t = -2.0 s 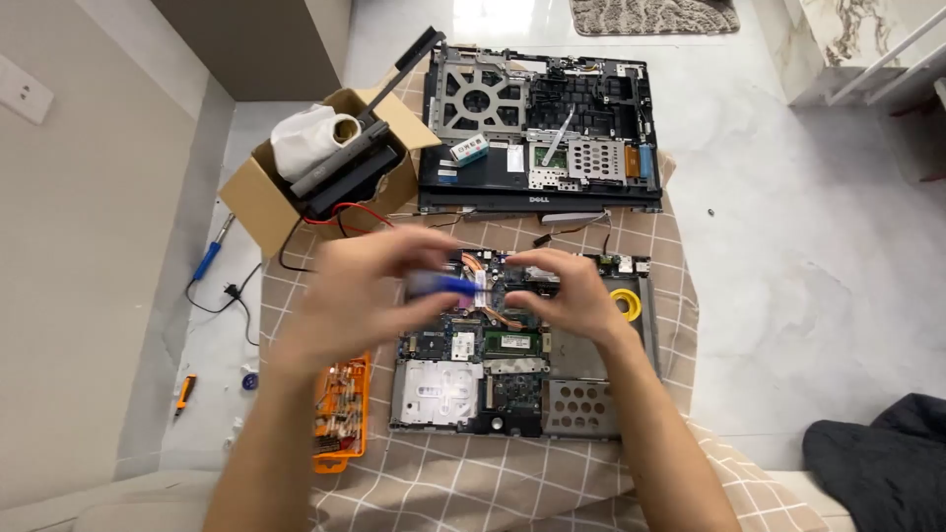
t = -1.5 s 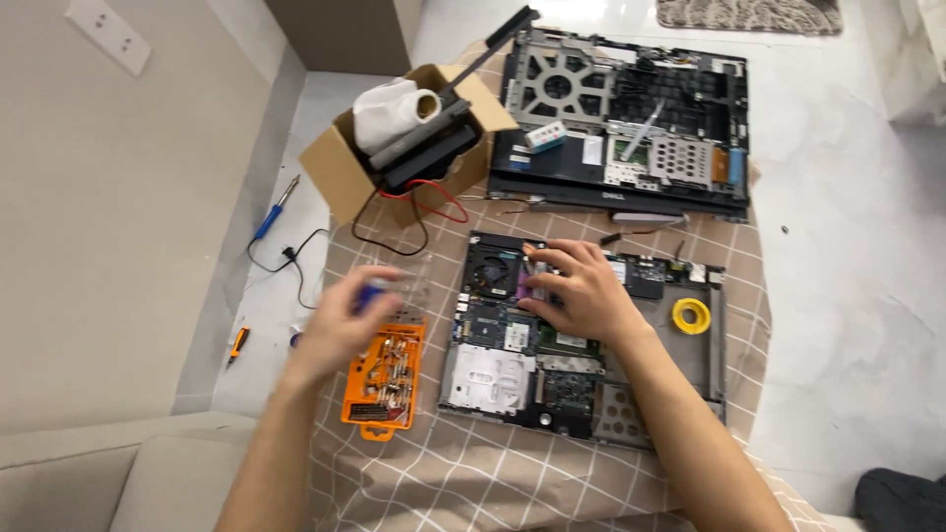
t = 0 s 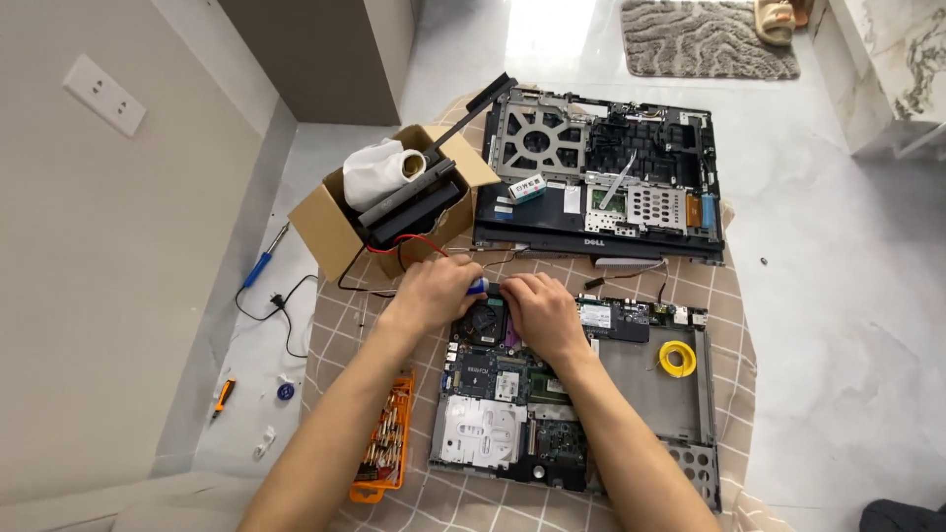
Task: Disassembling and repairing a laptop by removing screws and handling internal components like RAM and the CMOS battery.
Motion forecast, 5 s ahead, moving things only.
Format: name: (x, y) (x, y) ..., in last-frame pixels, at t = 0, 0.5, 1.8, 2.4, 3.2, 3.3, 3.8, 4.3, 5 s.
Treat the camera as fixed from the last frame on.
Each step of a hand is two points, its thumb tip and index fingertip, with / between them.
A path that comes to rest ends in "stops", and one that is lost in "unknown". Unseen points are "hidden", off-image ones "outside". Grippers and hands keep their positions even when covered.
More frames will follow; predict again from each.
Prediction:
blue-handled screwdriver: (473, 287) (477, 292) (482, 307) (466, 304) hidden hidden hidden hidden (456, 269)
left hand: (471, 298)/(473, 277) (469, 300)/(467, 283) (483, 316)/(478, 296) (483, 316)/(473, 278) (502, 306)/(493, 270) (505, 308)/(505, 277) (482, 273)/(485, 260) (462, 258)/(464, 255) (452, 282)/(470, 263)
right hand: (503, 290)/(502, 285) (505, 295)/(507, 292) (641, 341)/(643, 314) (656, 342)/(661, 314) (630, 287)/(679, 282) (657, 287)/(687, 286) (640, 270)/(687, 289) (665, 292)/(673, 294) (671, 324)/(685, 311)

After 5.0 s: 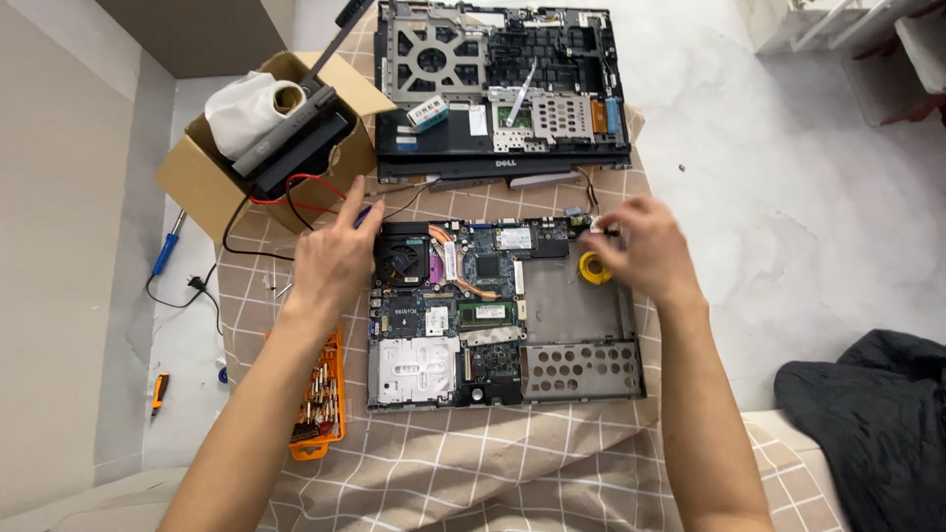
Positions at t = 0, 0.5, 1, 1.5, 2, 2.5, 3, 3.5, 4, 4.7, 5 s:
blue-handled screwdriver: (361, 216) (340, 244) stops
yellow solder wire spool: (594, 267) (603, 291) (603, 277) (566, 307) (593, 294) (555, 272) (528, 274) (487, 304) (507, 247) (531, 246) (547, 242)
left hand: (360, 231)/(377, 208) (450, 297)/(467, 270) (375, 306)/(393, 281) (548, 404)/(538, 300) (460, 331)/(433, 326) (449, 343)/(431, 334) (443, 280)/(438, 282) (464, 215)/(458, 217) (509, 260)/(502, 253) (531, 275)/(515, 261) (543, 284)/(517, 263)
right hand: (589, 241)/(601, 226) (587, 332)/(583, 282) (605, 300)/(601, 253) (550, 330)/(579, 279) (568, 308)/(605, 251) (538, 303)/(572, 241) (564, 279)/(539, 225) (498, 318)/(491, 263) (487, 280)/(513, 234) (517, 275)/(556, 238) (554, 271)/(583, 230)

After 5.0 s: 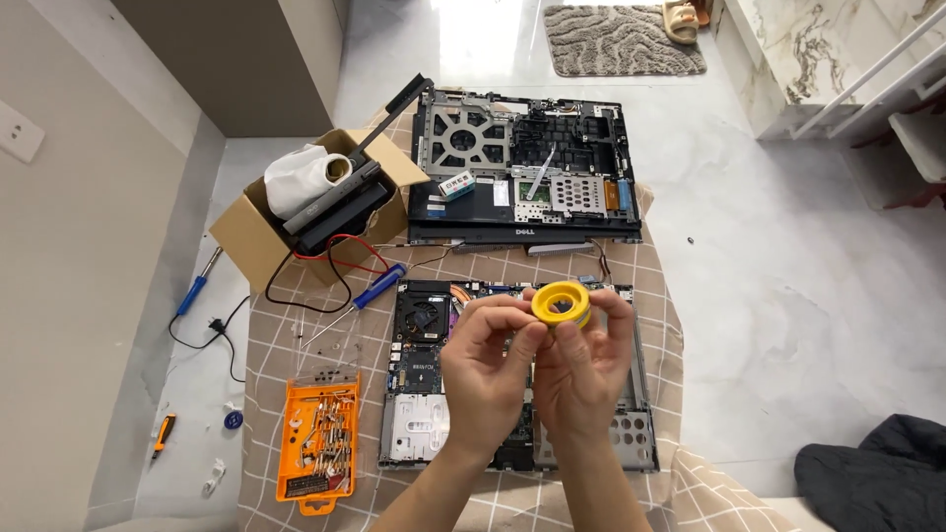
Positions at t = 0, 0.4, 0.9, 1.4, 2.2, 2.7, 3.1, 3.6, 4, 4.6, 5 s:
blue-handled screwdriver: (368, 296) (368, 296) (368, 296) (368, 296) (383, 280) (384, 288) (375, 300) stops
yellow solder wire spool: (560, 304) (560, 310) (587, 315) (606, 338) (590, 366) stops
left hand: (556, 343)/(532, 322) (566, 334)/(537, 315) (518, 359)/(498, 329) (378, 318)/(382, 298) (365, 301)/(366, 293) (367, 315)/(370, 279) (264, 355)/(276, 346) (300, 338)/(297, 337) (301, 342)/(289, 336) (305, 336)/(303, 331) (301, 336)/(300, 326)
right hand: (566, 331)/(592, 294) (593, 324)/(588, 289) (622, 341)/(607, 277) (607, 360)/(601, 308) (452, 337)/(458, 310) (461, 340)/(462, 321) (461, 337)/(460, 315) (461, 339)/(462, 316) (464, 338)/(463, 316) (511, 291)/(509, 284) (505, 294)/(504, 286)

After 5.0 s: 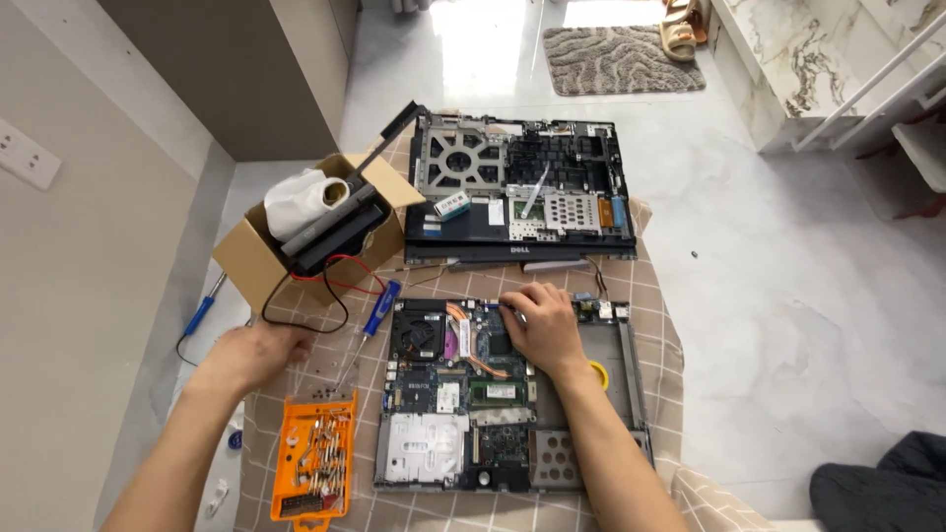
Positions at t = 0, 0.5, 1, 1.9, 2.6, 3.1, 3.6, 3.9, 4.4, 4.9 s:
blue-handled screwdriver: (375, 318) (375, 318) (375, 318) (254, 364) (277, 368) (282, 365) (281, 368) (287, 364) stops
left hand: (302, 355)/(301, 345) (298, 361)/(291, 356) (356, 365)/(345, 362) (313, 396)/(290, 361) (322, 380)/(312, 361) (317, 375)/(311, 359) (316, 377)/(314, 364) (322, 374)/(320, 361) (315, 364)/(308, 357) (315, 368)/(310, 360)
right hand: (503, 309)/(502, 302) (502, 305)/(504, 298) (494, 305)/(498, 298) (328, 506)/(315, 482) (344, 485)/(331, 475) (344, 490)/(327, 476) (631, 219)/(634, 158) (647, 221)/(634, 125) (462, 339)/(467, 321) (468, 337)/(474, 324)

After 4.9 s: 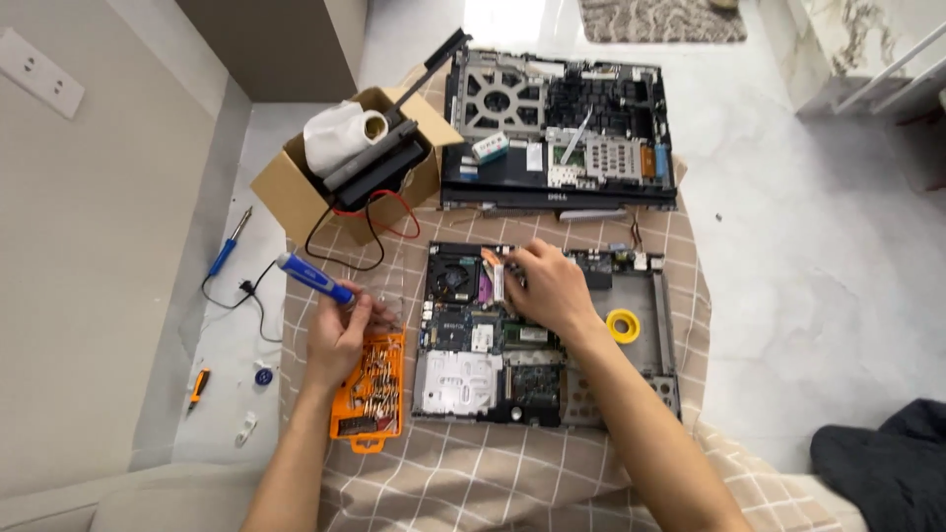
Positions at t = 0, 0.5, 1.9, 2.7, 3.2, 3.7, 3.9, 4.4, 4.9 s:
blue-handled screwdriver: (331, 288) (341, 291) (488, 269) (496, 286) (497, 277) (492, 260) (490, 254) (485, 237) (498, 219)
left hand: (362, 296)/(356, 289) (384, 306)/(363, 273) (507, 285)/(500, 241) (499, 276)/(501, 276) (497, 286)/(492, 278) (497, 280)/(497, 279) (495, 281)/(486, 267) (485, 243)/(484, 226) (491, 231)/(491, 224)
right hand: (507, 278)/(513, 265) (568, 309)/(567, 287) (492, 291)/(486, 276) (491, 306)/(490, 288) (487, 299)/(486, 278) (486, 299)/(485, 279) (484, 303)/(482, 274) (519, 290)/(513, 270) (498, 253)/(488, 231)

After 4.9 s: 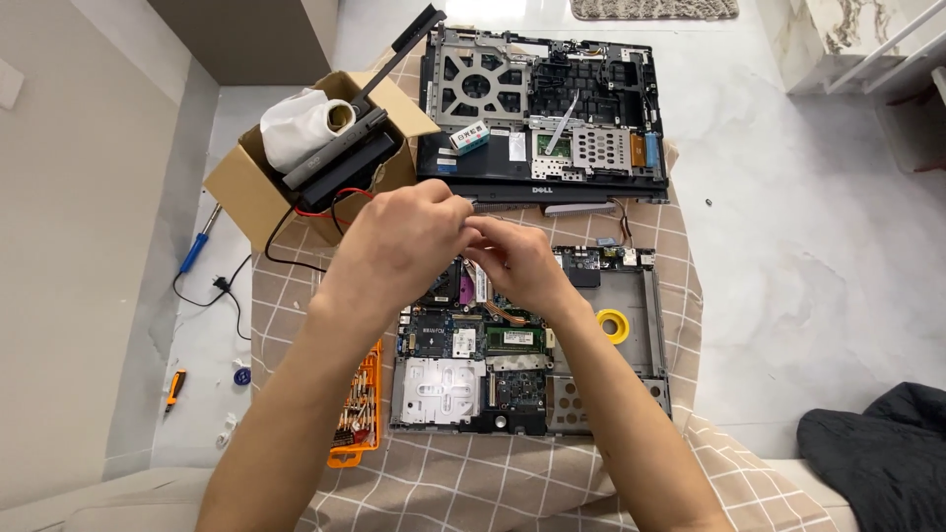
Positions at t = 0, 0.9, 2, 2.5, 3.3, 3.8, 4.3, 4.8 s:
blue-handled screwdriver: (469, 211) hidden hidden hidden hidden hidden (399, 321) (406, 329)
left hand: (460, 226)/(460, 219) (471, 218)/(447, 236) (497, 245)/(504, 219) (498, 236)/(506, 233) (514, 236)/(510, 235) (506, 247)/(517, 238) (353, 287)/(376, 298) (363, 302)/(381, 301)
right hand: (470, 249)/(458, 225) (468, 253)/(451, 235) (466, 243)/(472, 236) (494, 251)/(507, 256) (503, 248)/(514, 259) (498, 251)/(499, 259) (598, 261)/(600, 242) (596, 253)/(595, 243)

